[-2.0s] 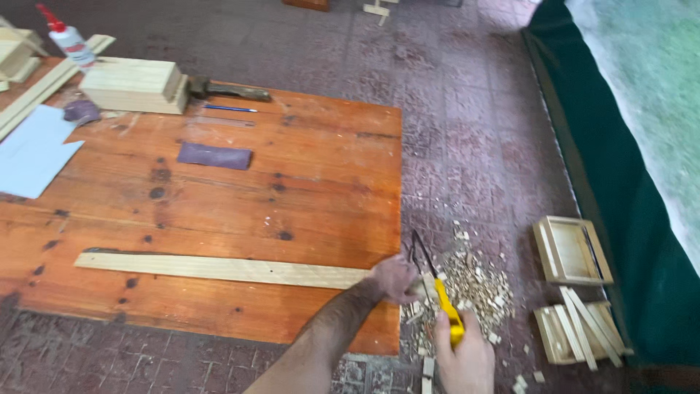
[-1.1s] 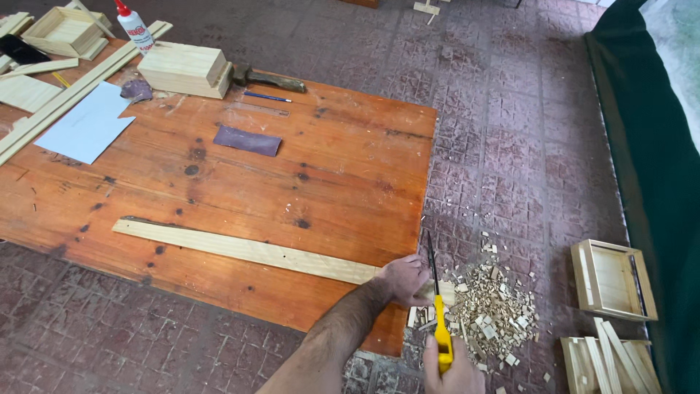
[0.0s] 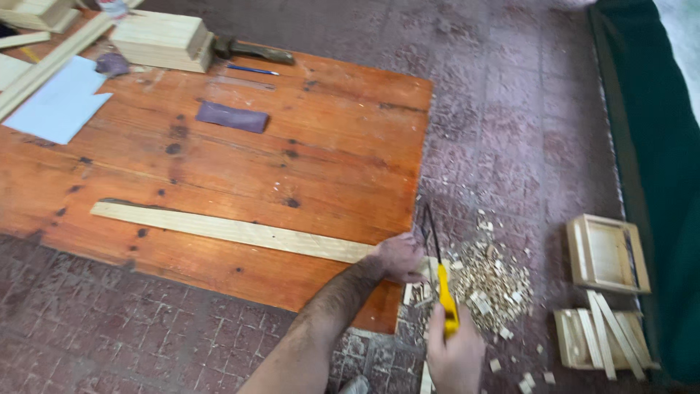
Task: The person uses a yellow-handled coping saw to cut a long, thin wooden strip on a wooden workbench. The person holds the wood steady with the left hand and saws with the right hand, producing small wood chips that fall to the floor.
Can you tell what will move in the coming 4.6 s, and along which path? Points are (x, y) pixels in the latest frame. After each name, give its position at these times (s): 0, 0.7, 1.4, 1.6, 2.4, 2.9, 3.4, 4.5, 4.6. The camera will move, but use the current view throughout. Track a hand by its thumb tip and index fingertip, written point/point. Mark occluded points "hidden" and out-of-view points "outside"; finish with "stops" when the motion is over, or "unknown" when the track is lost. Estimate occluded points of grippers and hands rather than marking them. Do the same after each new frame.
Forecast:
yellow-handled coping saw: (441, 269) (452, 262) (444, 241) (457, 265) (441, 237) (441, 239) (440, 236) (443, 250) (453, 261)
right hand: (438, 311)/(442, 321) (457, 296)/(448, 310) (441, 255)/(441, 268) (463, 280)/(462, 294) (445, 258)/(438, 267) (444, 260)/(437, 266) (433, 259)/(435, 270) (451, 271)/(442, 274) (461, 291)/(449, 298)

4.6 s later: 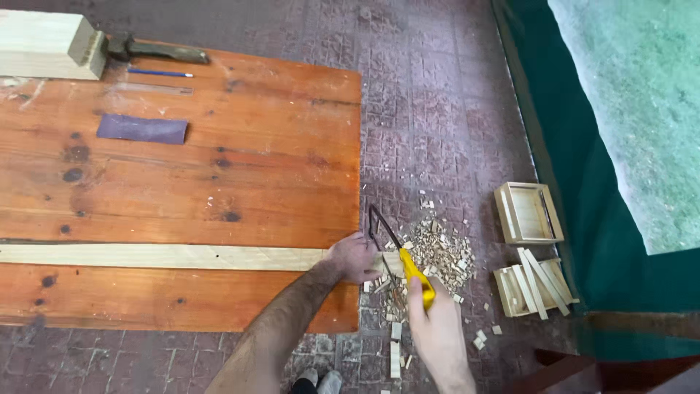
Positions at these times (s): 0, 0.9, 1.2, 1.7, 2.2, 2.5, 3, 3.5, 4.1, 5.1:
yellow-handled coping saw: (401, 253) (390, 238) (405, 252) (404, 262) (407, 269) (404, 270) (407, 270) (408, 271) (405, 265) (402, 264)
left hand: (381, 277)/(368, 254) (382, 276)/(366, 258) (384, 278)/(367, 259) (314, 255)/(309, 247) (310, 273)/(306, 249) (320, 287)/(315, 261) (371, 291)/(371, 257) (370, 291)/(359, 268) stops
right hand: (412, 281)/(402, 289) (397, 260)/(391, 264) (416, 289)/(407, 304) (413, 298)/(407, 312) (420, 311)/(410, 325) (417, 314)/(406, 331) (414, 313)/(400, 321) (415, 324)/(397, 318) (412, 298)/(396, 319) (410, 300)/(393, 317)

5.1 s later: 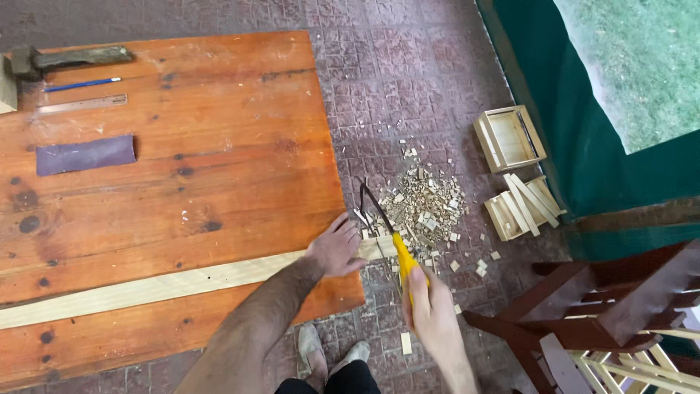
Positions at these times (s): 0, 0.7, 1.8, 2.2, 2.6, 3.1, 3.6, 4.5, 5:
yellow-handled coping saw: (394, 238) (385, 225) (375, 214) (386, 233) (393, 248) (392, 244) (396, 249) (393, 240) (388, 232)
right hand: (409, 272)/(395, 291) (401, 264)/(390, 278) (387, 241)/(379, 263) (399, 266)/(390, 295) (411, 280)/(404, 304) (406, 277)/(398, 298) (414, 286)/(405, 308) (411, 276)/(400, 299) (408, 262)/(396, 284)

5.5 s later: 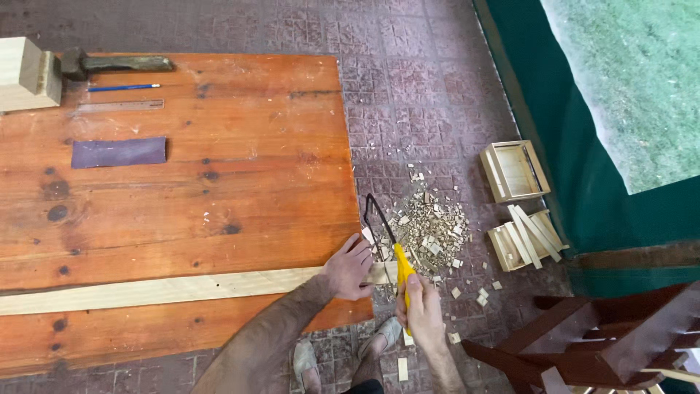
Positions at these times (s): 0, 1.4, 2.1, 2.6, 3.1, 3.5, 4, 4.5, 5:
yellow-handled coping saw: (395, 248) (388, 246) (402, 275) (402, 276) (404, 282) (396, 255) (392, 241) stops
right hand: (411, 274)/(401, 294) (405, 272)/(393, 301) (418, 304)/(405, 339) (418, 307)/(410, 333) (415, 318)/(405, 342) (421, 267)/(406, 309) (400, 267)/(389, 295) (402, 255)/(394, 280) (403, 251)/(390, 271)

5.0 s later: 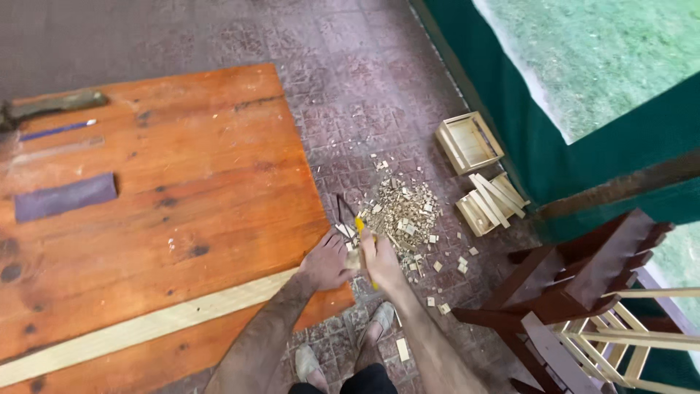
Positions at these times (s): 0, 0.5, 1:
right hand: (367, 233)/(359, 254) (357, 243)/(346, 265) (369, 245)/(369, 284)

